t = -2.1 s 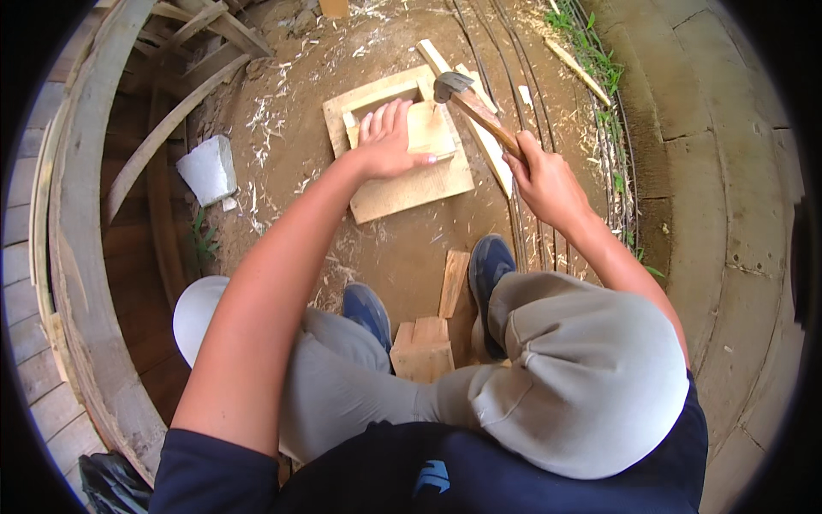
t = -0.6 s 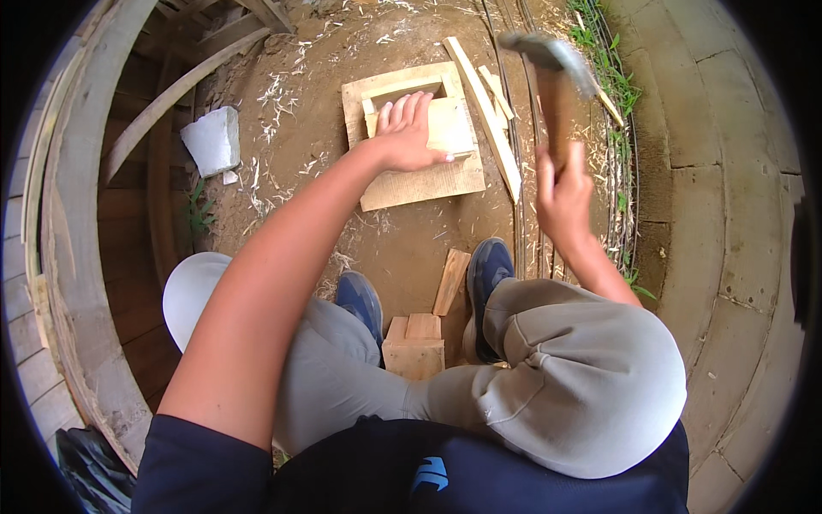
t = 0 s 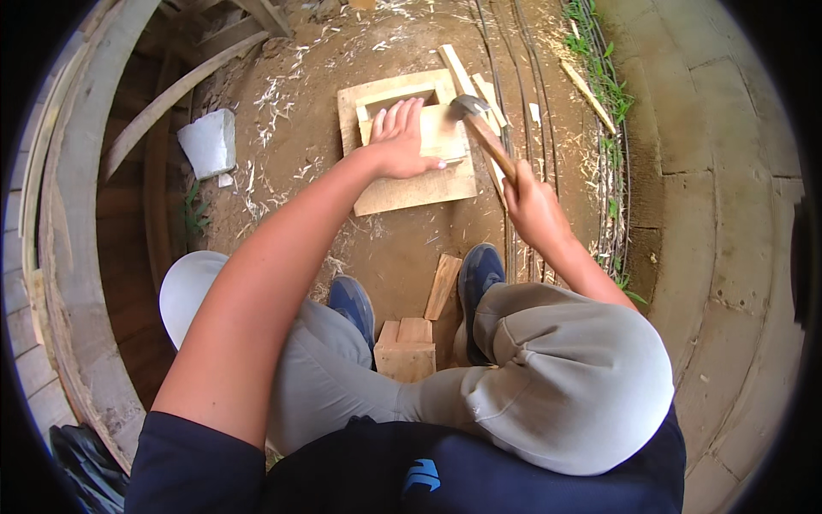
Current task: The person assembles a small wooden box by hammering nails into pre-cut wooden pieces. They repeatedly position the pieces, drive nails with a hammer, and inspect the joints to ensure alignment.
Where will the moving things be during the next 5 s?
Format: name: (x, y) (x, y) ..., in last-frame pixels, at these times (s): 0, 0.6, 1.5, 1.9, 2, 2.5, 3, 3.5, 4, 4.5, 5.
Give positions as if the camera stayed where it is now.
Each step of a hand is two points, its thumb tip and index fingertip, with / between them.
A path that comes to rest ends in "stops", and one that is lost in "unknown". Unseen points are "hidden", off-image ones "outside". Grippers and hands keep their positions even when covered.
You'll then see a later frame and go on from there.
claw hammer with wooden handle: (491, 141) (477, 142) (482, 129) (484, 128) (497, 111) (483, 133) (498, 122) (483, 111) (482, 114) (563, 122) (491, 249)
left hand: (440, 164)/(411, 100) (440, 160)/(411, 96) (405, 170)/(348, 100) (407, 172)/(347, 107) (408, 171)/(346, 107) (410, 171)/(349, 106) (413, 170)/(350, 105) (418, 170)/(352, 106) (411, 168)/(350, 105) (429, 159)/(397, 88) (440, 118)/(401, 81)
right hand: (516, 175)/(522, 170) (506, 176)/(516, 175) (501, 164)/(516, 170) (504, 160)/(518, 168) (514, 150)/(526, 162) (503, 160)/(517, 166) (502, 157)/(519, 164) (493, 157)/(510, 166) (500, 156)/(516, 163) (554, 160)/(556, 176) (490, 276)/(496, 278)

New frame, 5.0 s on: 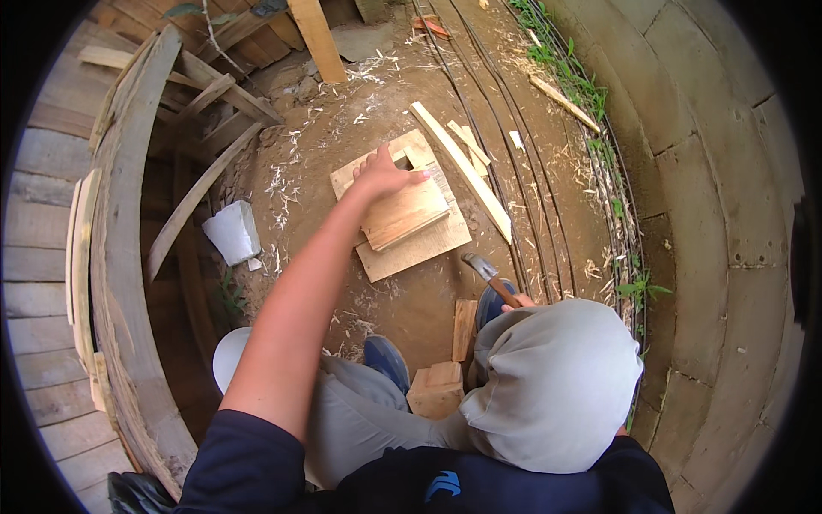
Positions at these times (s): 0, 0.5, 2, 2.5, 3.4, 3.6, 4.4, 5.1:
claw hammer with wooden handle: (498, 285) (468, 299) (467, 307) stops
small wooden box: (399, 203) (394, 201) (329, 79) (402, 184) (406, 200) (412, 197) (352, 107) (383, 94)
left hand: (425, 176)/(385, 148) (374, 179)/(368, 168) (258, 146)/(241, 114) (229, 137)/(223, 123) (244, 129)/(248, 116) (253, 128)/(256, 114) (316, 136)/(322, 132) (333, 145)/(353, 134)
right hand: (505, 310)/(513, 310) (491, 317)/(504, 308) (422, 124)/(371, 44) (435, 207)/(419, 201) (440, 229)/(431, 218) (437, 185)/(446, 144) (401, 66)/(412, 73) (409, 20)/(349, 69)

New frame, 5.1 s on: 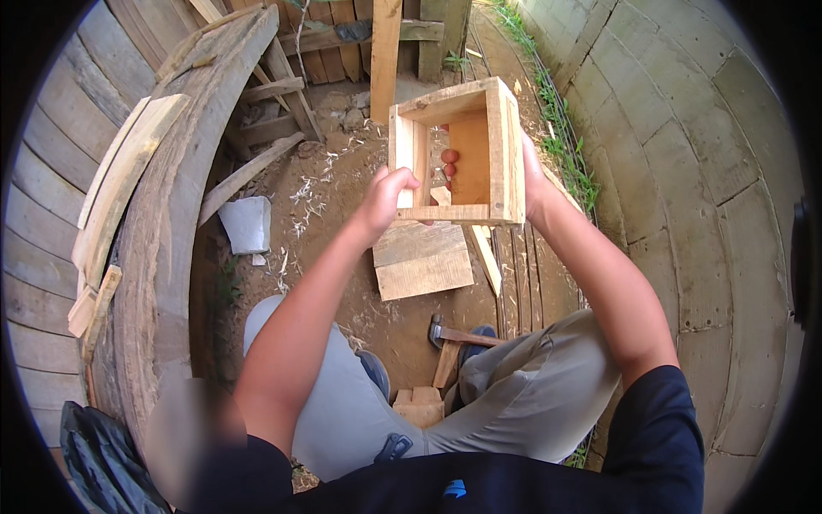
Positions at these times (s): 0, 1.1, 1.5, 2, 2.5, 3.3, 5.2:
small wooden box: (456, 153) (431, 135) (427, 128) (442, 150) (435, 148) (444, 143) (425, 146)
left hand: (406, 177)/(415, 174) (373, 163)/(403, 163) (374, 162)/(397, 156) (409, 161)/(385, 142) (344, 126)/(383, 135) (323, 128)/(383, 126) (412, 187)/(370, 117)
right hand: (493, 110)/(443, 128) (489, 90)/(439, 100) (488, 76)/(443, 100) (474, 115)/(463, 125) (471, 110)/(462, 124) (477, 113)/(458, 130) (469, 164)/(473, 94)

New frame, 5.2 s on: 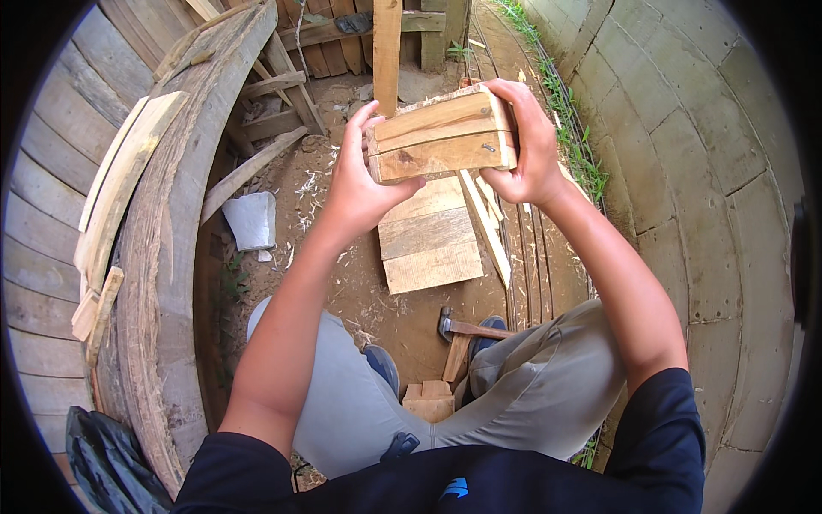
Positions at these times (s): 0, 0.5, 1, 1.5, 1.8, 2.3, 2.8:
small wooden box: (441, 136) (443, 148) (442, 154) (424, 127) (395, 123) (433, 149) (375, 175)
left hand: (427, 178)/(383, 107) (423, 171)/(407, 118) (409, 141)/(424, 175) (376, 121)/(407, 127) (360, 128)/(353, 120) (400, 152)/(382, 112) (390, 176)/(364, 144)
right hand: (485, 154)/(488, 83) (466, 152)/(473, 99) (458, 175)/(469, 121) (429, 175)/(407, 160) (443, 161)/(450, 92) (480, 120)/(486, 90) (464, 286)/(468, 278)

